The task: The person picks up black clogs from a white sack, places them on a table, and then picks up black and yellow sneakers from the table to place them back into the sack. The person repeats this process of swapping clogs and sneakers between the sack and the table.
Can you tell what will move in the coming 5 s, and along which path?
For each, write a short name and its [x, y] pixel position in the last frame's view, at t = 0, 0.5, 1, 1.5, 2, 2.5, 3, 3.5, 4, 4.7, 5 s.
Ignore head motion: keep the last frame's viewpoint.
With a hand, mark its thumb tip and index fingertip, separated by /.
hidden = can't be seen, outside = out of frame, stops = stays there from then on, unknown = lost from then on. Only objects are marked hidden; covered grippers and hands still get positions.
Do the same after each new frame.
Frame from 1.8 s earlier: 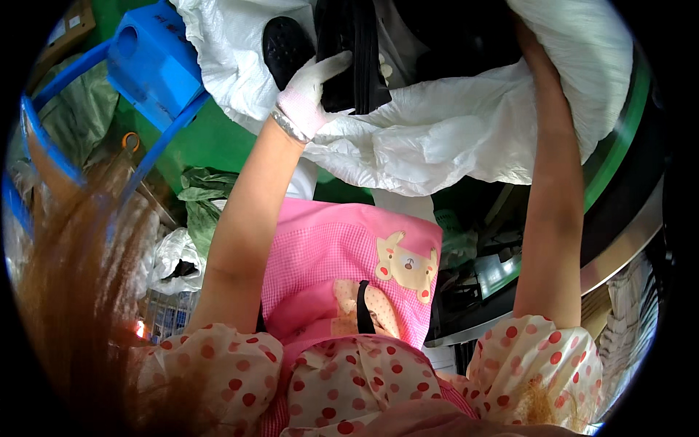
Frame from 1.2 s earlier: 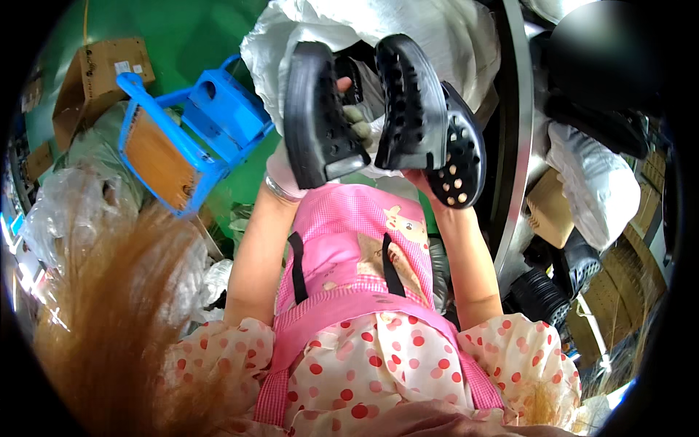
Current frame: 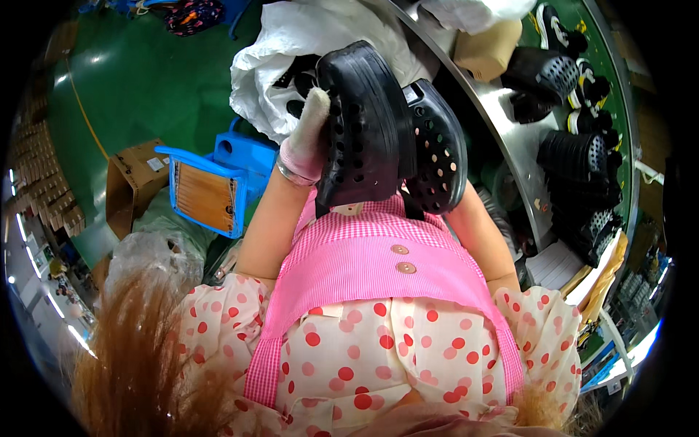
stack of black perforated shoe inserts: [360, 126] [382, 146] [416, 189] [340, 147] [377, 141] [333, 123] [332, 88] [321, 96] [309, 91] hidden hidden
second stack of black perforated shoe inserts: [398, 122] [411, 152] [438, 184] [360, 150] hidden hidden hidden hidden hidden hidden hidden
small bunch of black perforated shoe inserts: [437, 147] [461, 168] [459, 172] [380, 132] hidden hidden hidden hidden hidden hidden hidden
black perforated shoe insert: [298, 109] [298, 109] [298, 109] [298, 109] [298, 109] [298, 109] [298, 109] [305, 116] [298, 109] [513, 143] [568, 135]
left hand: [317, 84]/[362, 72] [340, 104]/[390, 93] [430, 179]/[437, 122] [329, 99]/[356, 95] [379, 105]/[355, 91] [325, 114]/[322, 113] [308, 83]/[307, 86] [290, 105]/[291, 99] [283, 113]/[287, 102] [358, 114]/[367, 100] [463, 91]/[477, 82]
right hand: [397, 119]/[383, 111] [457, 152]/[427, 144] [417, 167]/[409, 184] [402, 134]/[380, 133] [374, 150]/[391, 118] [334, 125]/[337, 107] [327, 81]/[327, 72] [320, 88]/[326, 72] [318, 103]/[317, 99] [485, 167]/[532, 144] [557, 136]/[573, 142]

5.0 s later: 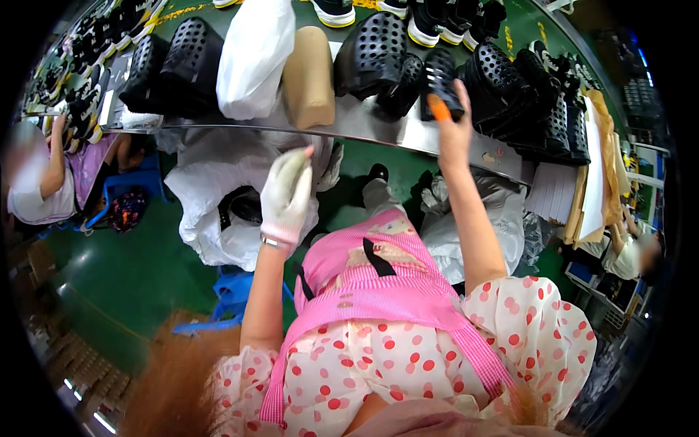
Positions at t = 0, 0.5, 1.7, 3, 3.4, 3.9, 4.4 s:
black perforated shoe insert: [439, 85] [414, 65] [419, 72] stops
black perforated shoe insert: hidden [561, 117] [561, 117] [561, 117] [561, 117] [547, 130] outside
black and yellow sneaker: [333, 11] [333, 11] outside outside outside stops
left hand: [304, 171]/[307, 152] [376, 48]/[335, 34] outside [353, 9]/[340, 8] outside outside [321, 1]/outside
right hand: [429, 101]/[453, 82] [400, 99]/[425, 67] outside outside [578, 77]/[578, 68] [557, 154]/[566, 151] outside

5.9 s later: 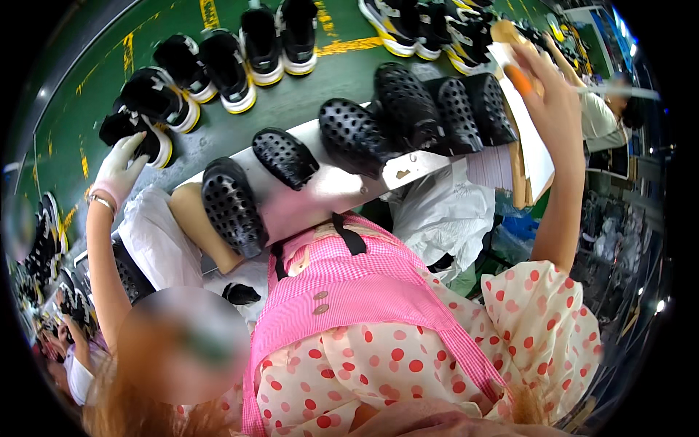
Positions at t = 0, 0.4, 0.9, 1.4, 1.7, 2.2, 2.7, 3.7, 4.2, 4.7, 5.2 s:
black perforated shoe insert: [494, 109] [491, 110] [241, 52] [143, 106] [144, 109] hidden hidden hidden hidden hidden hidden
black perforated shoe insert: hidden hidden hidden hidden hidden hidden [359, 142] [359, 142] [359, 142] [269, 104] [196, 89]
black and yellow sneaker: [137, 133] [111, 145] stops
black and yellow sneaker: [162, 98] [162, 98] [139, 121] [149, 122] [148, 127] [150, 123] [138, 116] [119, 128] stops
black and yellow sneaker: [186, 68] [186, 68] [186, 68] [186, 68] [186, 68] [170, 79] [154, 91] [189, 90] [194, 87] [177, 95] [177, 94]
left hand: [143, 157]/[144, 132] [173, 154]/[173, 133] [152, 152]/[152, 136] [157, 139]/[155, 116] [157, 141]/[155, 118] [166, 130]/[162, 123] [140, 98]/[146, 88] [188, 103]/[185, 92] [200, 100]/[195, 88] [190, 112]/[187, 95] [188, 107]/[186, 100]
right hand: [511, 76]/[514, 53] [507, 145]/[515, 134] [292, 55]/[286, 25] [130, 109]/[138, 94] [129, 109]/[140, 95] [136, 108]/[139, 108] [165, 104]/[172, 91] [286, 54]/[274, 40] [388, 176]/[394, 134] [329, 118]/[318, 68] [206, 76]/[218, 62]

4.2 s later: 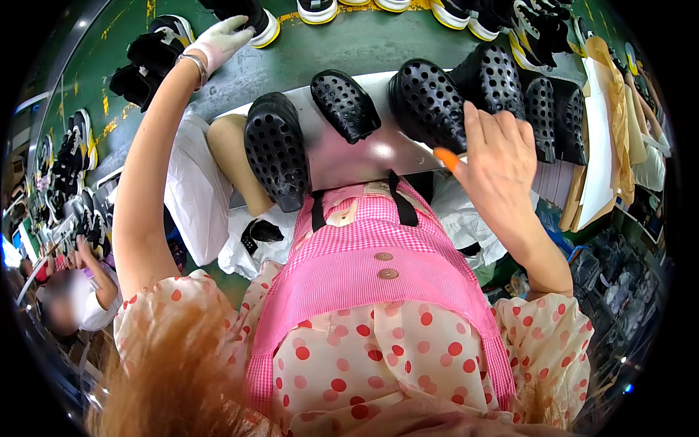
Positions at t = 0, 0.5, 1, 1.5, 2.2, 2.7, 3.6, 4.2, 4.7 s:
black perforated shoe insert: [431, 105] [340, 42] [248, 20] [246, 31] hidden hidden hidden hidden hidden
black perforated shoe insert: [498, 83] [498, 83] [498, 83] [498, 83] [498, 83] [498, 83] outside outside hidden
black perforated shoe insert: hidden hidden hidden hidden hidden hidden outside [327, 26] [327, 26]
black and yellow sneaker: [246, 19] [228, 25] [232, 24] [229, 31] [230, 35] [215, 20] [161, 53] stops
black and yellow sneaker: [317, 10] [317, 10] [317, 10] [317, 10] [317, 10] [317, 10] outside [224, 13] [243, 14]
left hand: [251, 32]/[247, 20] [238, 44]/[237, 27] [237, 39]/[236, 32] [233, 39]/[237, 27] [229, 42]/[230, 35] [223, 47]/[222, 30] outside [246, 13]/[242, 7] [269, 22]/[267, 16]
right hand: [455, 150]/[473, 108] [412, 72]/[410, 11] [261, 8]/outside [220, 9]/[229, 11] [207, 21]/[215, 17] [519, 126]/[542, 96] outside [280, 2]/outside outside

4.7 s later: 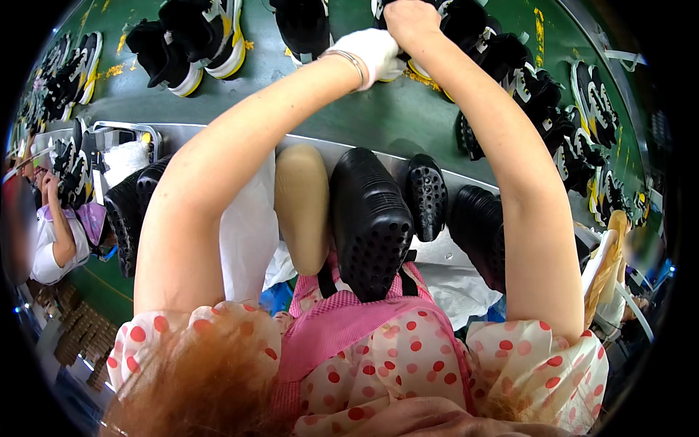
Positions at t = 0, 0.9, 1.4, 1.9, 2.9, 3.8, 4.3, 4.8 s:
black perforated shoe insert: [469, 135] [469, 135] [469, 135] [472, 133] [517, 165] hidden hidden hidden
black and yellow sneaker: [389, 46] [376, 53] [341, 52] [345, 38] stops
black and yellow sneaker: [440, 52] [440, 52] [440, 52] [409, 60] [432, 98] [250, 49] stops
black and yellow sneaker: hidden hidden hidden [462, 72] hidden [442, 64] [438, 83] [407, 75]
left hand: [398, 66]/[393, 54] [387, 58]/[373, 49] [353, 40]/[333, 40] [420, 77]/[420, 67] [471, 2]/[475, 34] [443, 97]/[437, 76] [433, 86]/[444, 65] [399, 83]/[397, 58]
right hand: [392, 18]/[398, 16] [376, 14]/[379, 16] [430, 71]/[443, 63] [481, 130]/[481, 129] [502, 171]/[513, 157] [441, 49]/[439, 46] [495, 95]/[502, 96] [513, 282]/[535, 270]

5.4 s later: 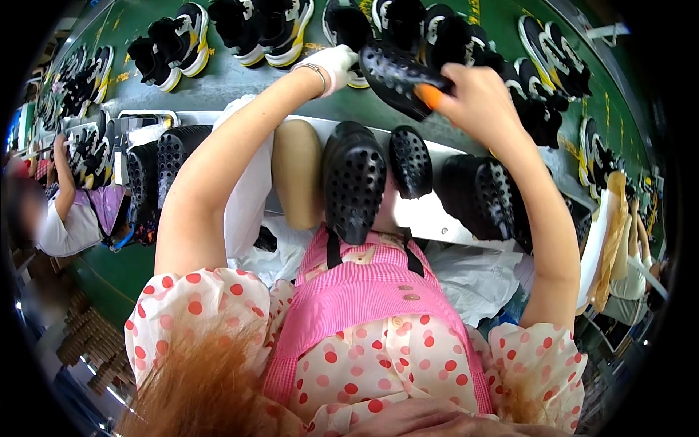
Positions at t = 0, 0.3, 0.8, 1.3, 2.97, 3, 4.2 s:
black perforated shoe insert: [401, 79] [362, 41] hidden hidden hidden hidden hidden
black and yellow sneaker: [347, 38] [344, 48] [342, 51] [324, 40] hidden hidden hidden
left hand: [350, 74]/[352, 63] [345, 79]/[352, 63] [352, 78]/[350, 68] [331, 52]/[327, 37] [380, 60]/[377, 53] [379, 60]/[376, 53] [400, 70]/[389, 55]
right hand: [429, 93]/[452, 97] [379, 35]/[390, 34] [340, 31]/[338, 32] [499, 77]/[501, 68] [404, 18]/[404, 16] [404, 18]/[404, 16] [355, 237]/[400, 185]

